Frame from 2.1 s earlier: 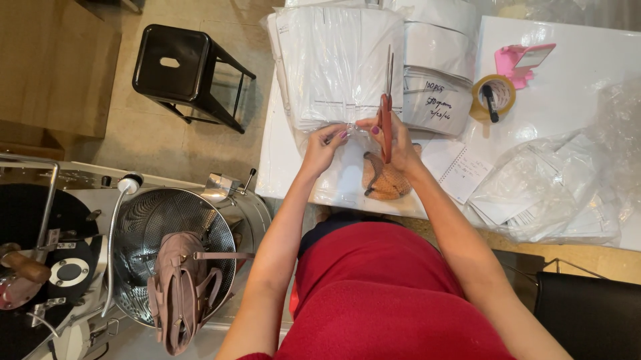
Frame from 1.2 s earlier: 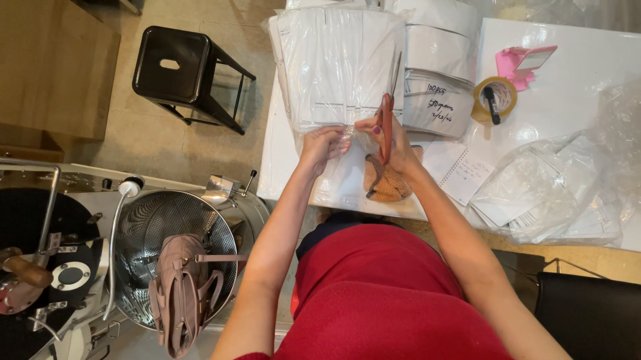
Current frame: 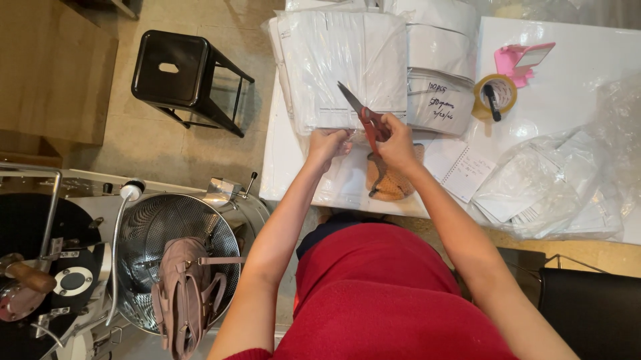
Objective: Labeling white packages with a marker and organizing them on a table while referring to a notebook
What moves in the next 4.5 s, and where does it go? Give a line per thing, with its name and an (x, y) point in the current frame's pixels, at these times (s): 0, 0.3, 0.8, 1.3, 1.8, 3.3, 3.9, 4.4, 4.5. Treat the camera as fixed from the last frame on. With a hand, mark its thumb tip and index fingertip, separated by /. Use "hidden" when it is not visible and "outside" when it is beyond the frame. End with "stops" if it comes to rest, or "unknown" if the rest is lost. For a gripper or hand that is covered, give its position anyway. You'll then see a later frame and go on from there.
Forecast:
red-handled scissors: (365, 114) (359, 117) (353, 121) (352, 124) (378, 118) (404, 151) (398, 147) stops
left hand: (348, 134)/(351, 132) (348, 138)/(351, 135) (352, 136)/(352, 139) (349, 137)/(350, 140) (355, 135)/(353, 140) (358, 146)/(354, 142) stops
right hand: (363, 137)/(377, 129) (365, 139)/(375, 131) (362, 143)/(370, 132) (363, 146)/(369, 135) (369, 151)/(382, 137) (419, 169)/(430, 172) (411, 164)/(420, 168) (409, 165)/(415, 167) (407, 167)/(414, 167)

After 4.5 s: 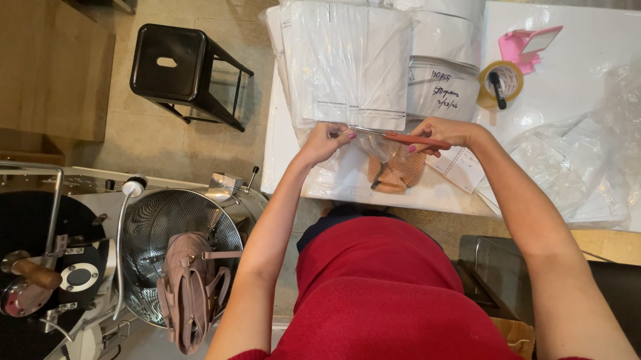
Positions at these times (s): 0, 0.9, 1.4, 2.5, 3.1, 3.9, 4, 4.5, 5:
red-handled scissors: (396, 136) (477, 146) (464, 157) (460, 166) stops
left hand: (355, 135)/(352, 137) (349, 152)/(351, 142) (338, 140)/(339, 140) (357, 117)/(358, 116) (354, 108)/(352, 108) (353, 111)/(349, 134) (353, 112)/(349, 134) (356, 104)/(355, 128) (354, 72)/(354, 99)
right hand: (406, 155)/(414, 155) (468, 166)/(469, 164) (457, 177)/(472, 176) (386, 103)/(384, 106) (388, 112)/(390, 112) (371, 141)/(368, 134) (369, 133)/(370, 119) (366, 149)/(366, 153) (363, 149)/(366, 153)

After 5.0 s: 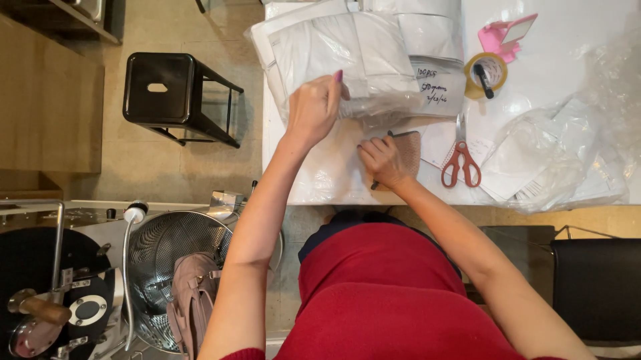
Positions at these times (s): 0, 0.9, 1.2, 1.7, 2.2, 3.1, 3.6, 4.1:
clear plastic bag of white pouches: (343, 62) (371, 29) (342, 63) (344, 72) (341, 115) stops
scrap of clear tape: hidden hidden hidden hidden hidden (215, 161) (225, 154) (233, 146)
left hand: (342, 73)/(345, 100) outside/(363, 37) (367, 78)/(374, 104) (368, 131)/(366, 125) (270, 164)/(277, 147) (229, 177)/(225, 170) (228, 157)/(226, 154) (239, 148)/(233, 147)
right hand: (359, 149)/(362, 152) (391, 143)/(395, 143) (418, 138)/(434, 123) (383, 146)/(395, 126) (278, 163)/(273, 145) (266, 149)/(252, 142) (251, 148)/(244, 149) (256, 153)/(260, 151)

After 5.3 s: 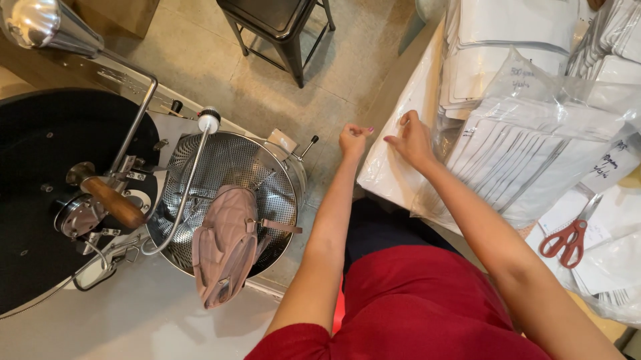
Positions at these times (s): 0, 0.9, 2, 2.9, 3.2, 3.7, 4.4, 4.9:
clear plastic bag of white pouches: (521, 160) (521, 160) (539, 169) (525, 181) (547, 180) (606, 98) (628, 113) outside
left hand: (370, 130)/(362, 128) (375, 135)/(362, 127) (380, 124)/(380, 122) (496, 205)/(459, 175) (507, 204)/(477, 178) (568, 107)/(528, 81) (561, 141)/(523, 124) outside
right hand: (384, 139)/(402, 124) (358, 184)/(360, 160) (456, 214)/(457, 208) (525, 217)/(558, 202) (536, 219)/(563, 205) (635, 143)/outside (586, 194)/outside (556, 175)/(599, 164)

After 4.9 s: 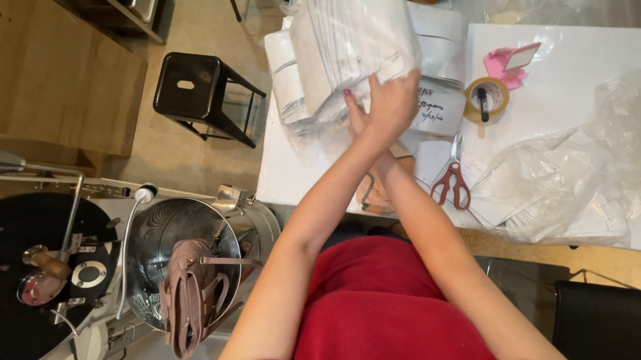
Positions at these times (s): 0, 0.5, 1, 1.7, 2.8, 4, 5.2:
clear plastic bag of white pouches: (356, 48) (357, 66) (357, 66) (353, 69) (346, 36) (349, 43) (352, 47)
peach cloth with gray trim: (382, 184) (390, 175) (392, 180) (410, 180) (337, 57) (343, 55) (308, 69)
left hand: (404, 95)/(414, 80) (396, 190)/(403, 171) (387, 184)/(378, 171) (308, 150)/(300, 130) (343, 109)/(333, 86) (360, 138)/(356, 108) (358, 147)/(350, 125)
right hand: (358, 128)/(375, 108) (390, 200)/(388, 188) (413, 160)/(407, 173) (424, 159)/(416, 164) (333, 86)/(322, 68) (330, 70)/(328, 49) (304, 93)/(293, 81)

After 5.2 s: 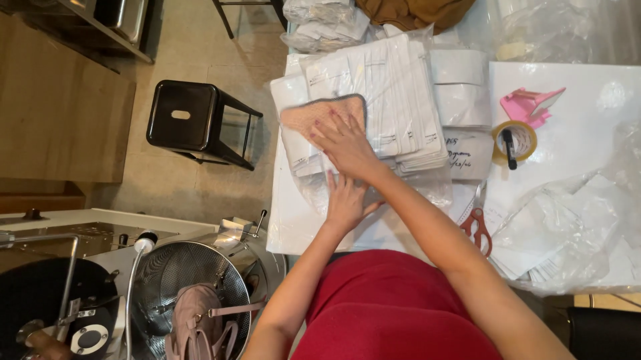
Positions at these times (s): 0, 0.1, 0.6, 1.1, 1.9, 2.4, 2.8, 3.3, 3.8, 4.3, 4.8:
clear plastic bag of white pouches: (376, 105) (374, 105) (380, 106) (372, 111) (350, 102) (345, 105) (346, 110) (344, 118) (349, 111) stops
peach cloth with gray trim: (324, 119) (326, 122) (355, 142) (448, 111) (406, 121) (377, 129) (384, 80) (359, 49) (424, 88) (444, 114) (384, 63)
left hand: (382, 205)/(371, 179) (378, 202)/(370, 179) (333, 174)/(338, 175) (366, 163)/(347, 166) (388, 144)/(387, 142) (363, 177)/(364, 180) (363, 182)/(366, 186) (366, 182)/(366, 184) (365, 181)/(366, 183) (380, 199)/(370, 181) (346, 129)/(334, 104)
right hand: (322, 149)/(310, 136) (328, 155)/(314, 147) (371, 128)/(364, 124) (415, 110)/(426, 88) (385, 157)/(381, 155) (361, 161)/(349, 147) (368, 68)/(381, 52) (328, 69)/(329, 55) (407, 99)/(410, 76) (440, 118)/(443, 100) (354, 86)/(353, 64)

